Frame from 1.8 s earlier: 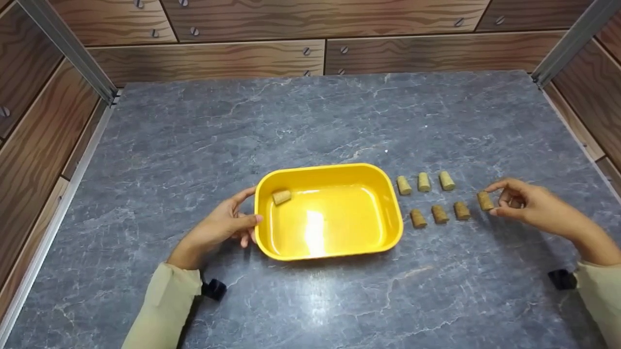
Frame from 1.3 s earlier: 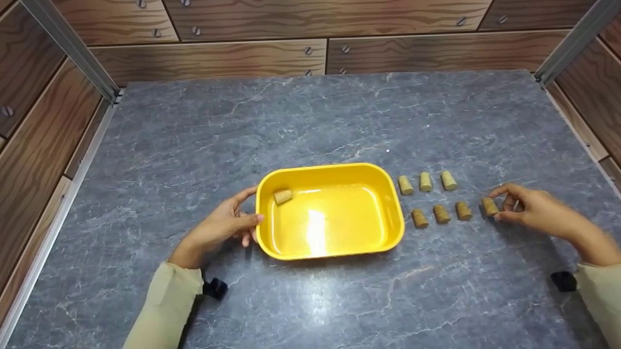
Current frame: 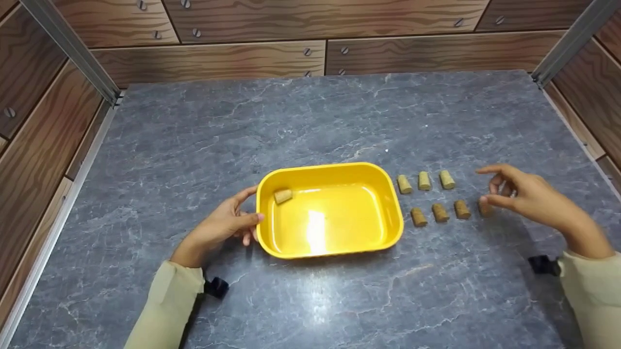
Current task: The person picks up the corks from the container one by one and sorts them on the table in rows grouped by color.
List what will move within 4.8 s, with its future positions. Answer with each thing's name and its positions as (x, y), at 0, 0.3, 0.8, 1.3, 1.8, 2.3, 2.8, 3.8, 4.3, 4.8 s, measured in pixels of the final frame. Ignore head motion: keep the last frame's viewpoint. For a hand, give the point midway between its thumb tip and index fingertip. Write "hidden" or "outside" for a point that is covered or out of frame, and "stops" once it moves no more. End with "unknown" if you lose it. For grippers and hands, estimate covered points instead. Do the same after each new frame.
right hand: (481, 191) (460, 179) (415, 161) (379, 150) (332, 152) (297, 175) (287, 195) (292, 204) (295, 206) (297, 198)

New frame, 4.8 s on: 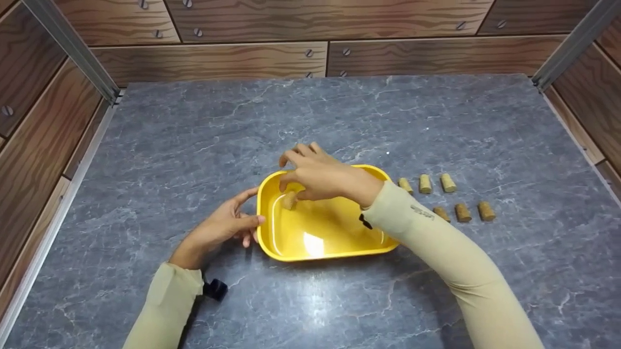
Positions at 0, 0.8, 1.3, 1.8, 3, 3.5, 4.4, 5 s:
light tan cork: (289, 201) (288, 200) (287, 201) (286, 195) (402, 158) (458, 156) (477, 177) (472, 179)
right hand: (298, 201) (304, 207) (304, 209) (297, 204) (408, 165) (463, 162) (481, 181) (475, 183)

